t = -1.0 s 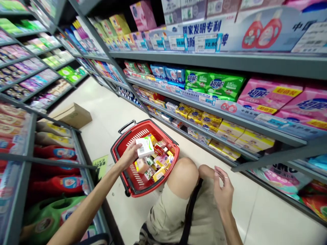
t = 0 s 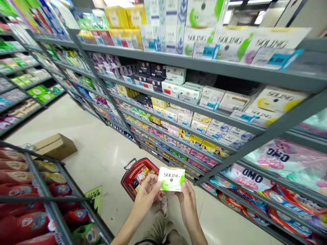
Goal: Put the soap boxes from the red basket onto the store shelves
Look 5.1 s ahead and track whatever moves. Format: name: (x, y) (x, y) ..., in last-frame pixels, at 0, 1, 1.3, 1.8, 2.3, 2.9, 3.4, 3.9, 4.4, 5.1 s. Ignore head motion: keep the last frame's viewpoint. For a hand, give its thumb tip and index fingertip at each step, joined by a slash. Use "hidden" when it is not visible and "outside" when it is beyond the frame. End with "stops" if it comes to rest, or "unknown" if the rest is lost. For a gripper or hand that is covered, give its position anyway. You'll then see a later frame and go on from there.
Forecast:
white and green Soling soap box: (171, 180) (84, 153) (65, 140) (74, 134) (86, 129) (77, 127) (120, 166) (198, 175) (219, 8) outside
left hand: (163, 180)/(160, 182) (71, 152)/(84, 157) (46, 141)/(69, 146) unknown
right hand: (183, 180)/(177, 176) (98, 157)/(107, 157) (82, 144)/(95, 146) (89, 137)/(98, 138) (96, 136)/(105, 135) (77, 133)/(94, 134) (128, 177)/(140, 170) (216, 195)/(225, 174) (243, 34)/(263, 4) outside

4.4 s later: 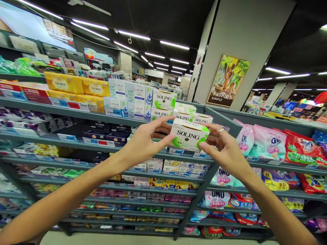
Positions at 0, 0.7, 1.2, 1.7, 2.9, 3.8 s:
white and green Soling soap box: (189, 135) (193, 95) (186, 102) (186, 103) (182, 99) (182, 99)
left hand: (176, 135)/(177, 118) (186, 94)/(188, 86) (187, 98)/(186, 94) (185, 99)/(184, 97) (159, 116)/(160, 115) (156, 94)/(157, 87)
right hand: (199, 142)/(200, 125) (199, 100)/(201, 90) (192, 105)/(194, 97) (192, 105)/(193, 97) (175, 119)/(174, 118) (175, 99)/(173, 91)

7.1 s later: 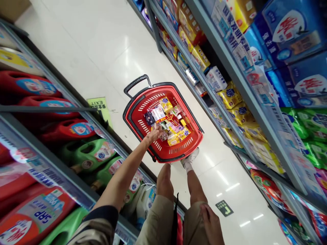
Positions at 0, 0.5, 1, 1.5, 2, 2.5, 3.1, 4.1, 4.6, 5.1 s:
cream and yellow Marseille soap bar: (163, 133) (162, 164) hidden hidden hidden hidden hidden outside (238, 161) (231, 150)

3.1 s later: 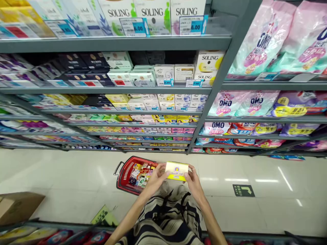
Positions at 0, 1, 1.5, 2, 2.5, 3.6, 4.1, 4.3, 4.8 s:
cream and yellow Marseille soap bar: (177, 171) (174, 144) (172, 152) (172, 155) (172, 154) (173, 152) stops
left hand: (170, 171)/(169, 165) (173, 153)/(172, 150) (173, 157)/(172, 154) (174, 155)/(173, 152) (173, 153)/(172, 151) (173, 151)/(173, 151) unknown
right hand: (185, 172)/(185, 164) (179, 154)/(180, 150) (176, 158)/(178, 154) (176, 155)/(176, 152) (175, 153)/(176, 150) (177, 151)/(177, 150) (177, 150)/(177, 149) unknown

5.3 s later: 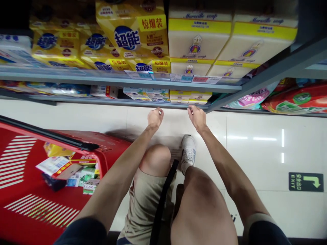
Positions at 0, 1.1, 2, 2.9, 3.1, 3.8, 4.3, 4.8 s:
left hand: (163, 111)/(163, 112) (192, 82)/(191, 75) (184, 104)/(185, 96) (183, 100)/(183, 95) unknown
right hand: (189, 109)/(189, 107) (211, 79)/(210, 77) (197, 105)/(199, 97) (196, 100)/(197, 99) (196, 100)/(198, 102) (197, 101)/(198, 98) (199, 102)/(200, 94) (185, 121)/(182, 114)

